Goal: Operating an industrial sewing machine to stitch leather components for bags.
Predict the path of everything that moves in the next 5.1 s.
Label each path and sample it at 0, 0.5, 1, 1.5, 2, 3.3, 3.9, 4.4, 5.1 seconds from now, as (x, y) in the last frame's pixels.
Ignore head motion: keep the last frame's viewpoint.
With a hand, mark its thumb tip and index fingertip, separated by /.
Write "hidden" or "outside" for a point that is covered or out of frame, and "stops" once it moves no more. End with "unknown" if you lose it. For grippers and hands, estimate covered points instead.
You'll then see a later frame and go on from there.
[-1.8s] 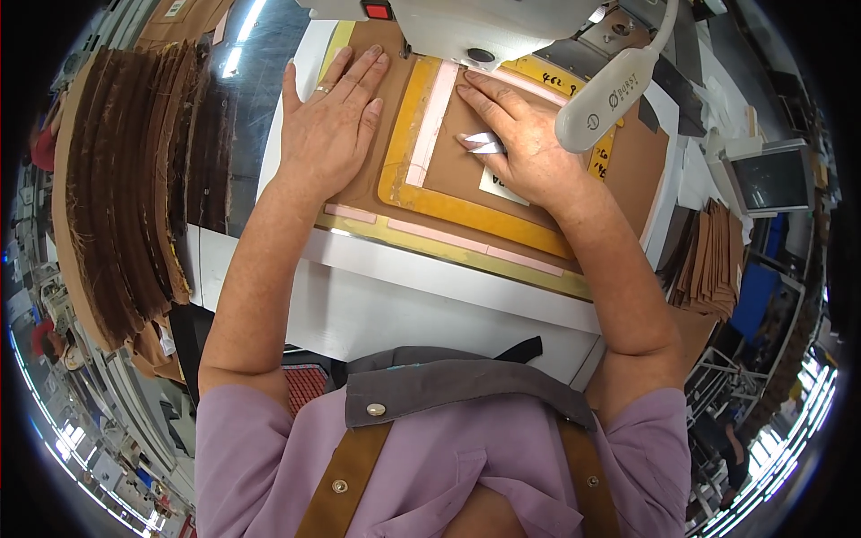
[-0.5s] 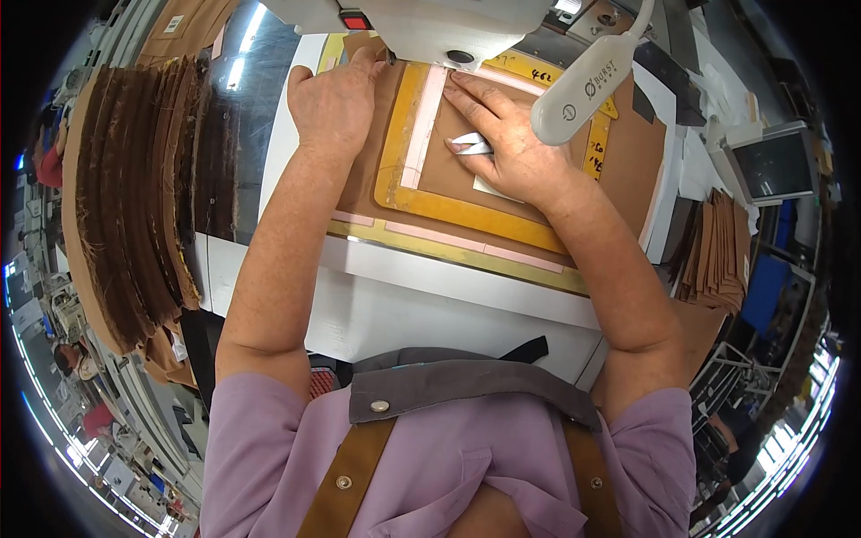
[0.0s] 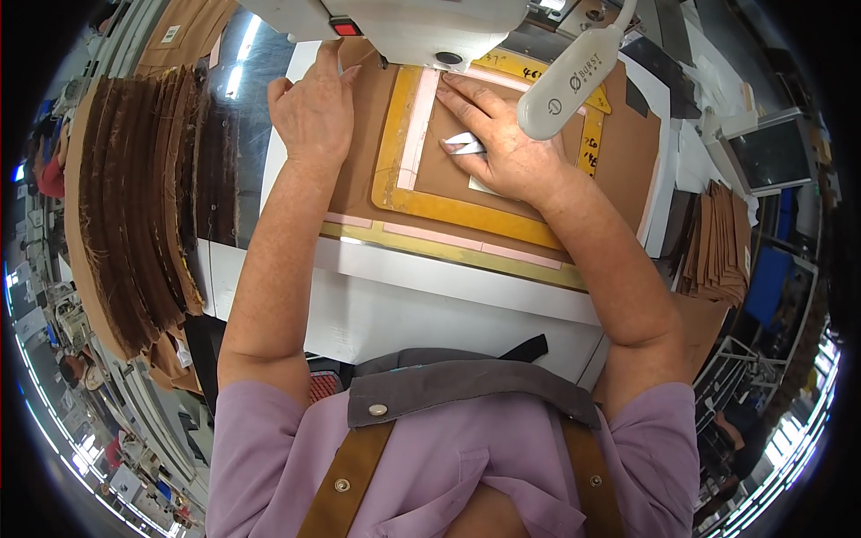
metal thread snips on a cord: (468, 144) (467, 140) (468, 142) (564, 162) (677, 214) stops
left hand: (355, 68)/(335, 54) (368, 39)/(370, 25) (397, 92)/(390, 75) (434, 79)/(415, 72) (431, 74)/(399, 60) (255, 143)/(248, 139) (332, 146)/(320, 133) (420, 130)/(412, 121) (395, 122)/(389, 120)
right hand: (455, 145)/(443, 94) (454, 142)/(448, 92) (458, 142)/(452, 98) (550, 145)/(549, 130) (661, 207)/(677, 193) (744, 169)/(763, 175) (741, 167)/(763, 173) (572, 103)/(570, 81) (464, 66)/(460, 59)

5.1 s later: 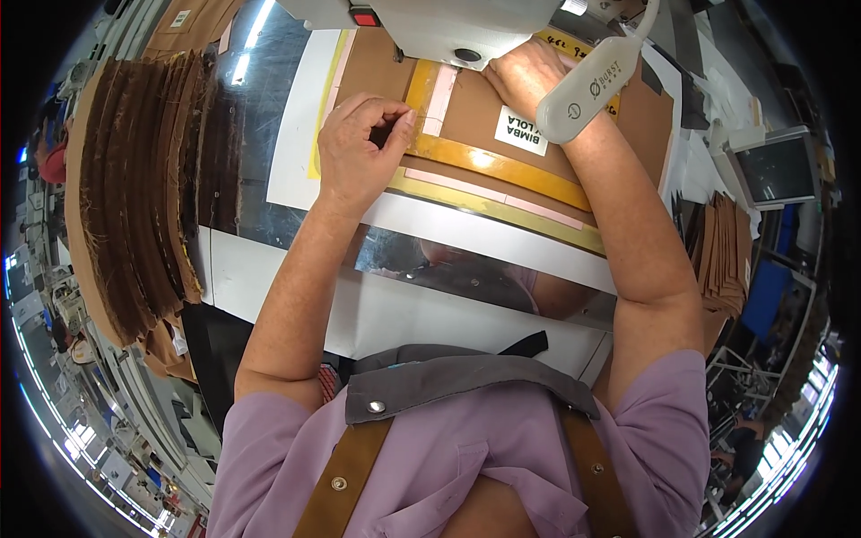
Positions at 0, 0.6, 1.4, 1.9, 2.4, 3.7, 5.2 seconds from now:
left hand: (409, 115)/(402, 113) (408, 114)/(402, 110) (405, 113)/(401, 108) (402, 113)/(401, 108) (407, 114)/(402, 111) (401, 114)/(397, 108) (404, 207)/(404, 159)
right hand: (480, 63)/(477, 57) (473, 67)/(489, 56) (477, 69)/(484, 58) (498, 63)/(506, 59) (487, 59)/(477, 51) (470, 105)/(470, 69) (780, 202)/(784, 219)

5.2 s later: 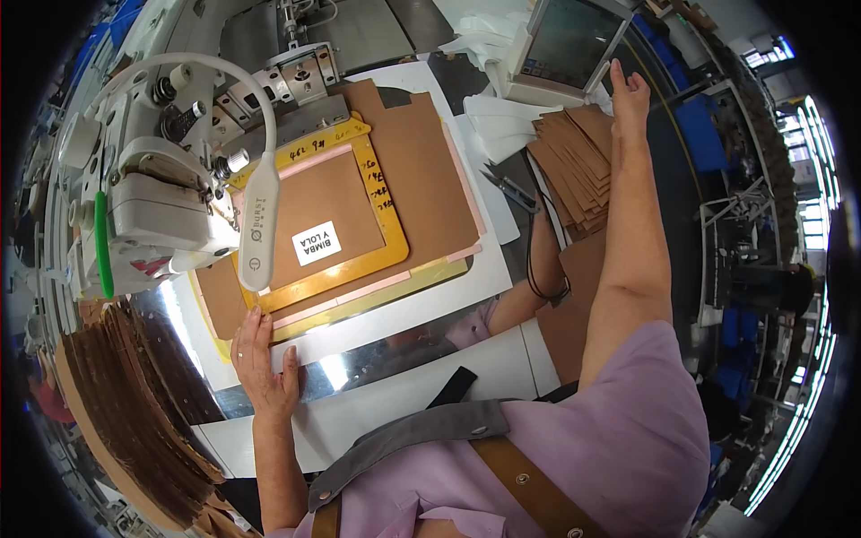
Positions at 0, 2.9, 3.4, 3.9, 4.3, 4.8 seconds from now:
left hand: (290, 345)/(267, 315) (278, 340)/(268, 322) (279, 342)/(269, 323) (276, 350)/(267, 331) stops

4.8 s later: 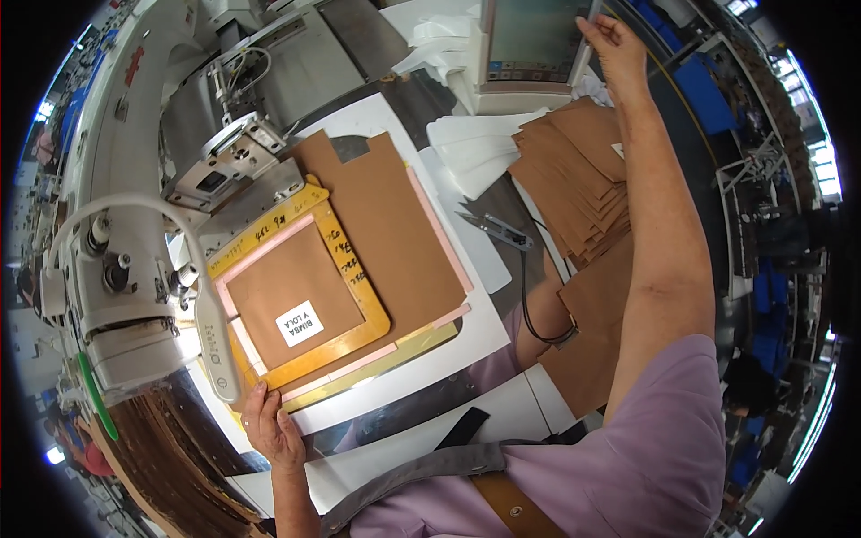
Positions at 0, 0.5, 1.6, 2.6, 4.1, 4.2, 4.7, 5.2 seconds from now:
left hand: (279, 409)/(274, 394) (291, 400)/(281, 382) (290, 340)/(264, 319) (291, 313)/(271, 301) (293, 322)/(266, 297) (293, 323)/(268, 299) (292, 320)/(268, 300) (303, 333)/(282, 320)
right hand: (579, 23)/(587, 18) (487, 81)/(474, 66) (270, 303)/(256, 285) (276, 288)/(257, 268) (271, 300)/(253, 279) (270, 299)/(254, 280) (271, 293)/(248, 275) (277, 308)/(254, 288)

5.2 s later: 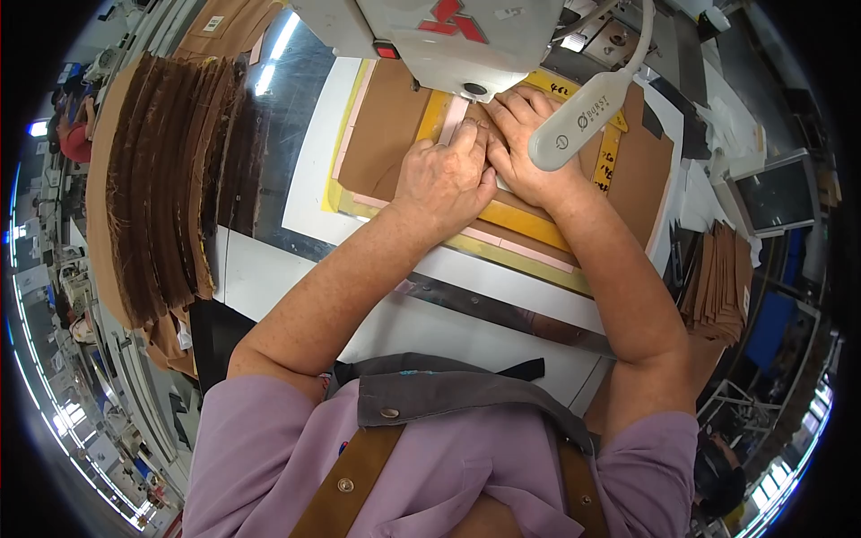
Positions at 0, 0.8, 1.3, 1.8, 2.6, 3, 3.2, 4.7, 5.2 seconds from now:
thin brown sewing thread: hidden hidden hidden hidden hidden hidden hidden (497, 129) (521, 58)
left hand: (486, 175)/(477, 146) (475, 197)/(474, 152) (466, 185)/(471, 174) outside (414, 199)/(408, 197) (427, 235)/(424, 230) (437, 279)/(436, 269) (527, 67)/(537, 54) outside/(531, 3)
right hand: (492, 134)/(488, 99) (485, 157)/(480, 119) (482, 158)/(475, 120) (469, 146)/(469, 113) (473, 173)/(478, 160) (488, 183)/(476, 161) (507, 226)/(484, 215) (483, 126)/(475, 123) (491, 62)/(488, 50)

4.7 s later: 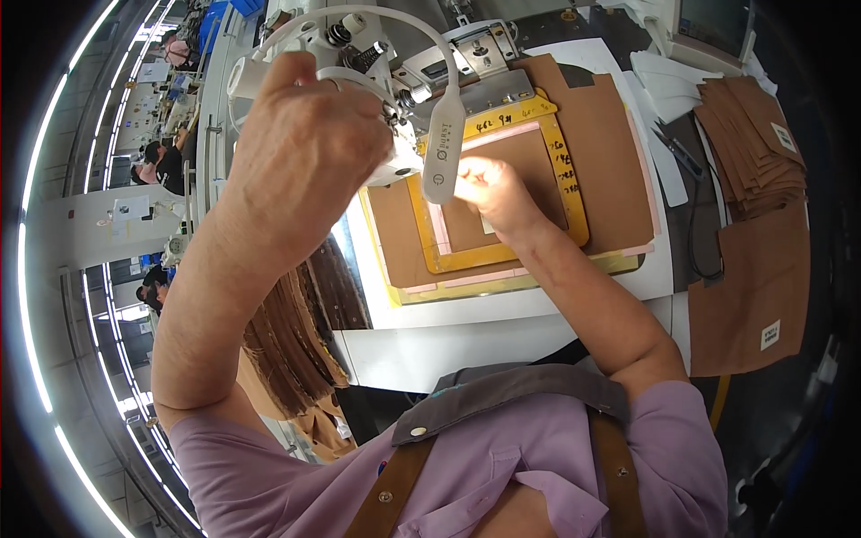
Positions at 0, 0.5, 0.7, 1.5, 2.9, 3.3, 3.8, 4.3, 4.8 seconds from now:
metal thread snips on a cord: (679, 152) (679, 152) (679, 152) (679, 152) (679, 152) (679, 152) (673, 146) (551, 247) (507, 244)
thin brown sewing thread: (453, 175) (411, 130) (420, 125) (430, 169) (480, 162) (538, 244) (470, 232) (469, 222) (493, 228)
left hand: (379, 165)/(372, 159) (350, 111)/(349, 133) (354, 100)/(354, 122) (339, 211)/(329, 203) (472, 244)/(465, 205) (514, 256)/(520, 250) (470, 237)/(467, 238) (469, 227)/(472, 221) (492, 232)/(492, 232)
right hand: (442, 180)/(437, 182) (417, 134)/(411, 127) (425, 129)/(421, 127) (425, 170)/(426, 170) (487, 160)/(490, 166) (568, 248)/(577, 250) (680, 145)/(678, 128) (545, 233)/(535, 233) (498, 233)/(498, 239)

